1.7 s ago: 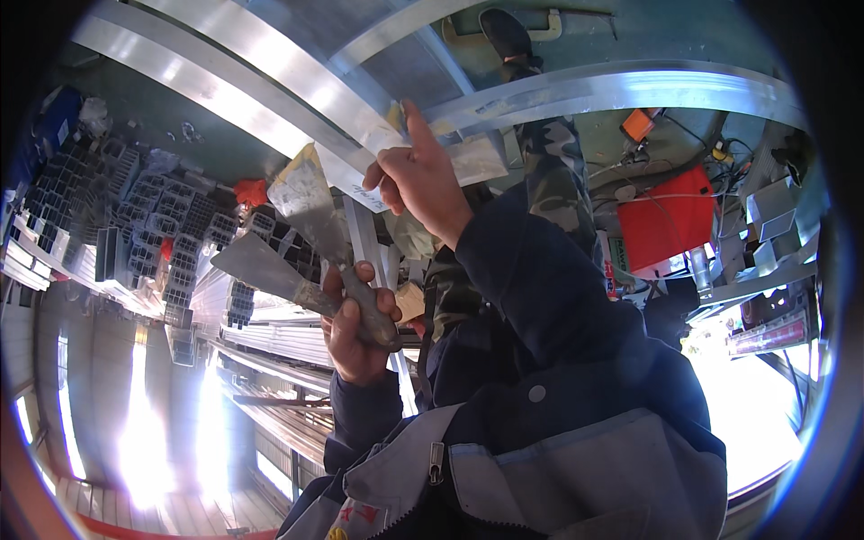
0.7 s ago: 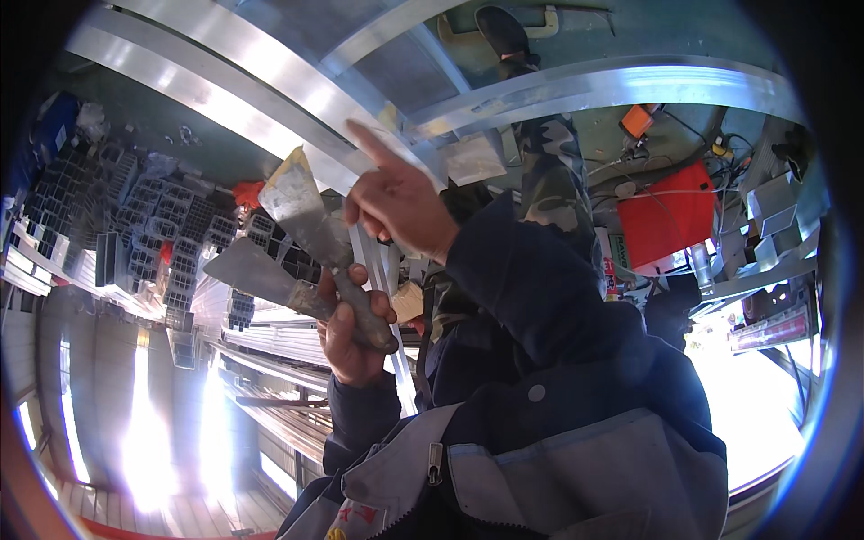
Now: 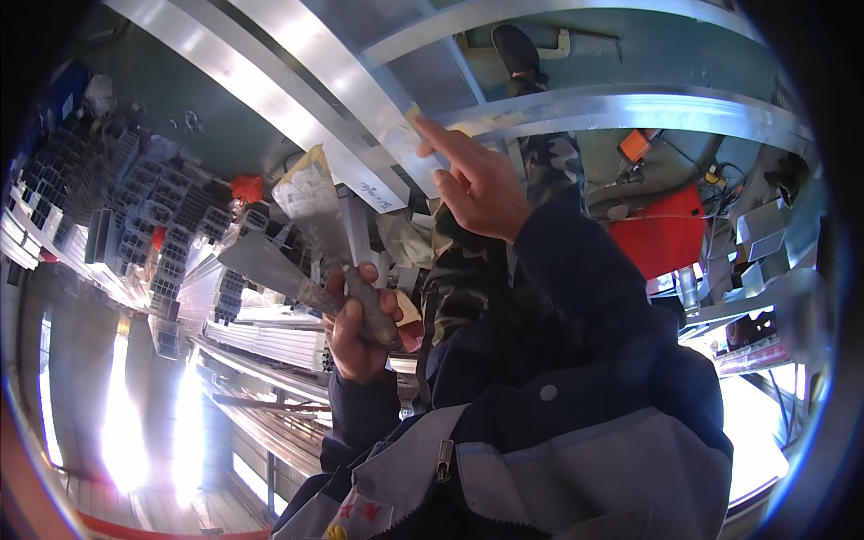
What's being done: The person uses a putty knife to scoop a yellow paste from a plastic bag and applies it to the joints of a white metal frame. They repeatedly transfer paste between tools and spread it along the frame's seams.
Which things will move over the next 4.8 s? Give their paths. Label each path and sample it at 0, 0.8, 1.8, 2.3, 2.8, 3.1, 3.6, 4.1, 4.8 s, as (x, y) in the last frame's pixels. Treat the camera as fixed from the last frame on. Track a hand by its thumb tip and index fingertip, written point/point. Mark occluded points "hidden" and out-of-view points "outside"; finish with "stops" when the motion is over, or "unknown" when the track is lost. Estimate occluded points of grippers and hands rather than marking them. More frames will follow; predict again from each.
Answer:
wide putty knife: (331, 240) (353, 288) (301, 459) (369, 497) (494, 500) (521, 502) (542, 503) (548, 501) (590, 471)
narrow putty knife: (294, 285) (319, 329) (276, 442) (318, 477) (410, 511) (466, 523) (506, 528) (516, 530) (586, 486)
left hand: (349, 309)/(335, 263) (374, 348)/(364, 301) (322, 470)/(321, 443) (367, 492)/(379, 477) (452, 504)/(486, 490) (479, 505)/(512, 491) (501, 511)/(533, 492) (507, 512)/(534, 491) (557, 478)/(570, 458)
right hand: (443, 171)/(420, 119) (451, 239)/(401, 181) (391, 396)/(329, 419) (433, 501)/(431, 521) (517, 463)/(527, 531) (541, 432)/(559, 515) (539, 431)/(569, 498) (533, 445)/(560, 504) (567, 409)/(577, 414)

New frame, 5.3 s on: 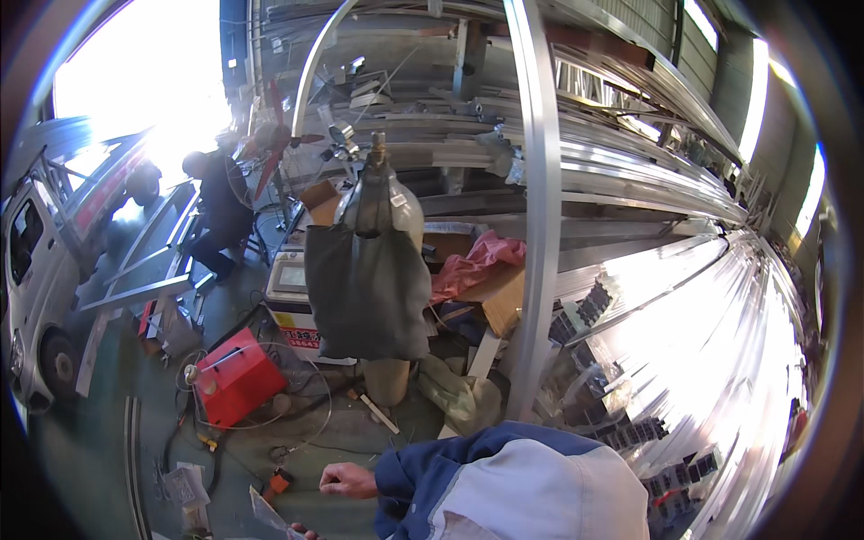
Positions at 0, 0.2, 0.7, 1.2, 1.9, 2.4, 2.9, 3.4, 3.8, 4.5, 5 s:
wide putty knife: (274, 521) (290, 518) (314, 535) (342, 528) outside outside outside outside outside outside outside
narrow putty knife: (283, 532) (285, 539) (312, 515) (340, 492) (356, 537) outside outside outside outside outside outside
left hand: (291, 538)/(291, 526) (301, 532)/(296, 517) (340, 521)/(326, 515) (361, 511)/(350, 511) outside outside outside outside outside outside outside
right hand: (321, 492)/(324, 490) (321, 481)/(329, 481) (339, 504)/(329, 507) (351, 495)/(343, 498) (380, 533)/(356, 530) outside outside outside outside outside outside

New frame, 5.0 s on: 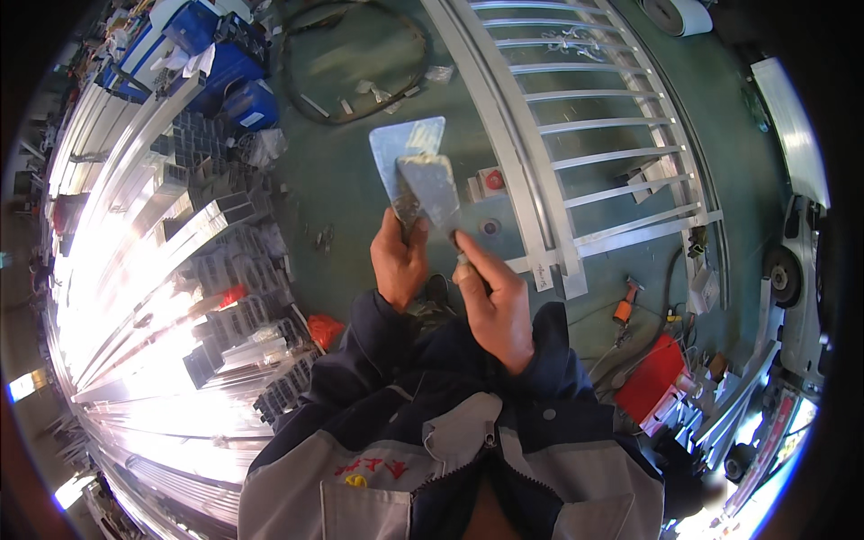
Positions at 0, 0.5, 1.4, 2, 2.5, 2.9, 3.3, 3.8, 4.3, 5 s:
wide putty knife: (400, 200) (380, 207) (383, 208) (378, 214) (378, 221) (363, 229) (375, 226) (350, 202) (353, 170) (331, 130)
narrow putty knife: (447, 224) (446, 191) (431, 212) (454, 215) (431, 224) (419, 223) (420, 211) (438, 195) (440, 179) (374, 114)
left hand: (421, 220)/(417, 204) (402, 223)/(399, 207) (404, 230)/(399, 209) (401, 230)/(400, 218) (400, 237)/(397, 224) (386, 246)/(384, 238) (396, 247)/(395, 230) (369, 215)/(368, 211) (362, 185)/(365, 189) (334, 133)/(353, 134)
right hand: (464, 266)/(461, 235) (465, 236)/(462, 203) (450, 253)/(446, 220) (471, 256)/(469, 225) (445, 263)/(442, 233) (438, 264)/(437, 231) (434, 249)/(433, 216) (446, 230)/(447, 203) (440, 202)/(451, 197) (374, 128)/(385, 121)

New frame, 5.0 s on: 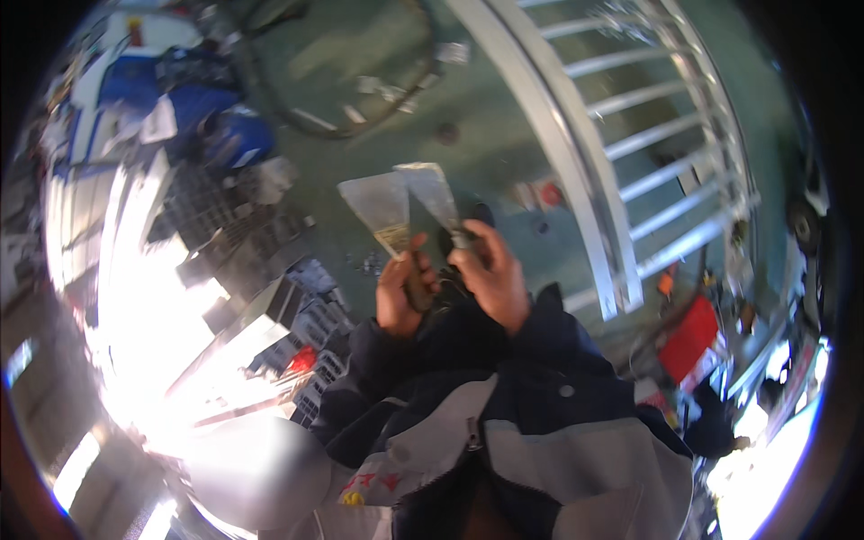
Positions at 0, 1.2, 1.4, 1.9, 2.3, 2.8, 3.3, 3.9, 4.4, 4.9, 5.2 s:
wide putty knife: (394, 240) (243, 126) (219, 117) (196, 102) (202, 49) (196, 4) (194, 3) (186, 8) outside (207, 12) (226, 25)
narrow putty knife: (451, 223) (257, 88) (228, 86) (198, 73) (204, 20) outside outside outside outside (212, 4) (231, 18)
left hand: (403, 251)/(422, 237) (260, 124)/(253, 130) (234, 112)/(229, 121) (211, 94)/(202, 105) (214, 41)/(203, 52) outside/(201, 3) outside (187, 3)/(194, 5) outside outside/(215, 4) (233, 12)/(232, 19)
right hand: (462, 254)/(466, 228) (281, 97)/(265, 84) (245, 94)/(233, 82) (211, 77)/(202, 70) (212, 20)/(211, 19) outside outside outside outside outside (223, 4)/(224, 5)

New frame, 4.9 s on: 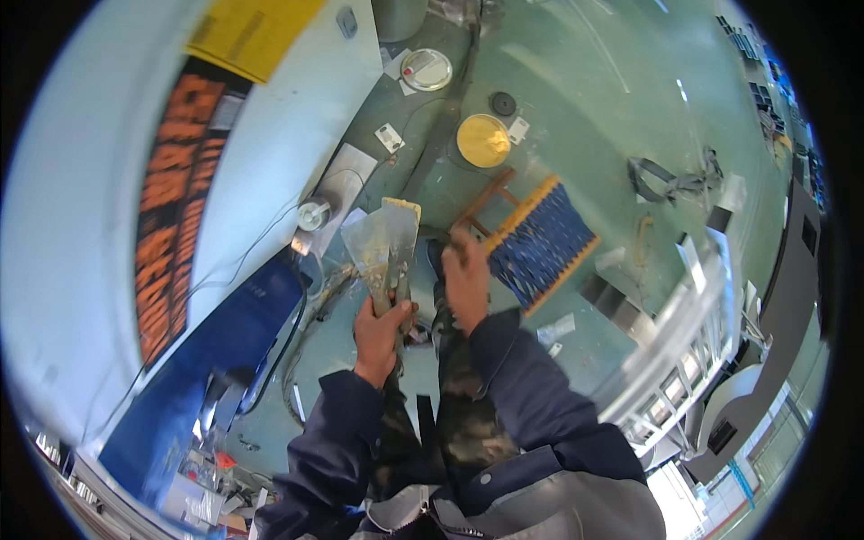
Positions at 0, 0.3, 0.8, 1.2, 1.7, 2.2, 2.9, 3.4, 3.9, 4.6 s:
wide putty knife: (373, 273) (364, 247) (365, 236) (370, 228) (370, 230) (371, 233) (378, 228) (372, 226) (374, 226) (359, 228)
narrow putty knife: (400, 263) (386, 248) (389, 239) (393, 229) (393, 232) (395, 233) (404, 232) (398, 228) (400, 227) (383, 216)
small tube with red cap: (421, 66) (421, 66) (411, 65) (416, 154) stops
round metal can lid: (427, 70) (427, 70) (427, 70) (427, 70) (418, 71) (385, 109) (420, 110) (482, 135) stops
left hand: (406, 304)/(396, 295) (390, 284)/(378, 271) (385, 276)/(373, 259) (390, 264)/(378, 249) (390, 266)/(377, 251) (392, 270)/(379, 254) (395, 266)/(383, 249) (393, 262)/(383, 246) (394, 262)/(385, 246) (390, 247)/(378, 239)
right hand: (448, 249)/(451, 236) (449, 104)/(449, 99) (415, 67)/(406, 57) (408, 136)/(411, 127) (435, 54)/(442, 53) (397, 85)/(400, 86) (426, 98)/(422, 93) (483, 156)/(482, 151) (478, 162)/(482, 155) (425, 159)/(426, 143)

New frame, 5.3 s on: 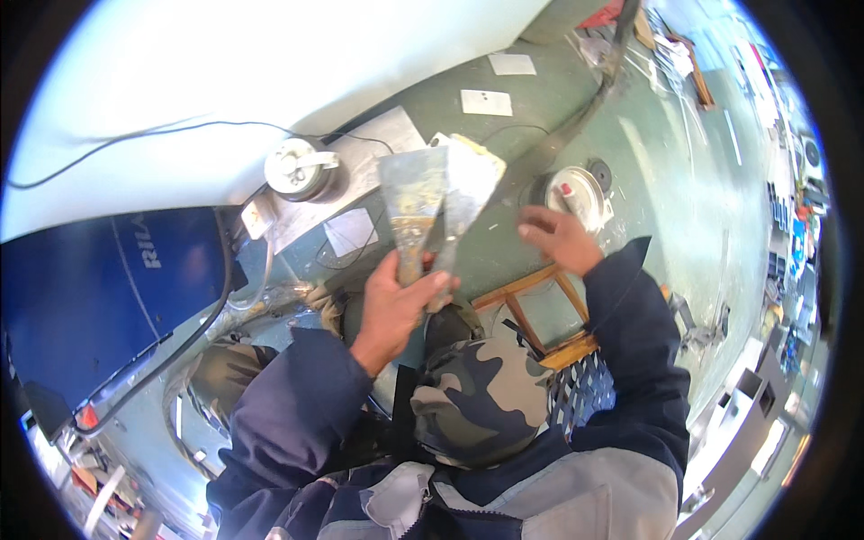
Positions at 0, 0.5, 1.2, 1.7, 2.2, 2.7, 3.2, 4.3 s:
wide putty knife: (412, 227) (409, 237) (417, 259) (417, 267) stops
narrow putty knife: (456, 227) (539, 190) (499, 214) (491, 216) (486, 215) (471, 207) (480, 204) (509, 185)
white paper slip: (351, 232) (351, 232) (351, 232) (356, 226) (354, 232) (414, 236) (420, 236) (428, 247)
left hand: (445, 272)/(433, 254) (460, 261)/(452, 261) (436, 269)/(425, 273) (357, 245)/(350, 221) (342, 236)/(339, 231) (412, 245)/(413, 239) (434, 250)/(425, 234) (394, 230)/(397, 220)
right hand: (527, 230)/(527, 217) (532, 208)/(518, 204) (501, 226)/(497, 233) (496, 229)/(496, 240) (488, 228)/(488, 238) (440, 231)/(446, 226) (446, 225)/(457, 231) (486, 209)/(487, 212)

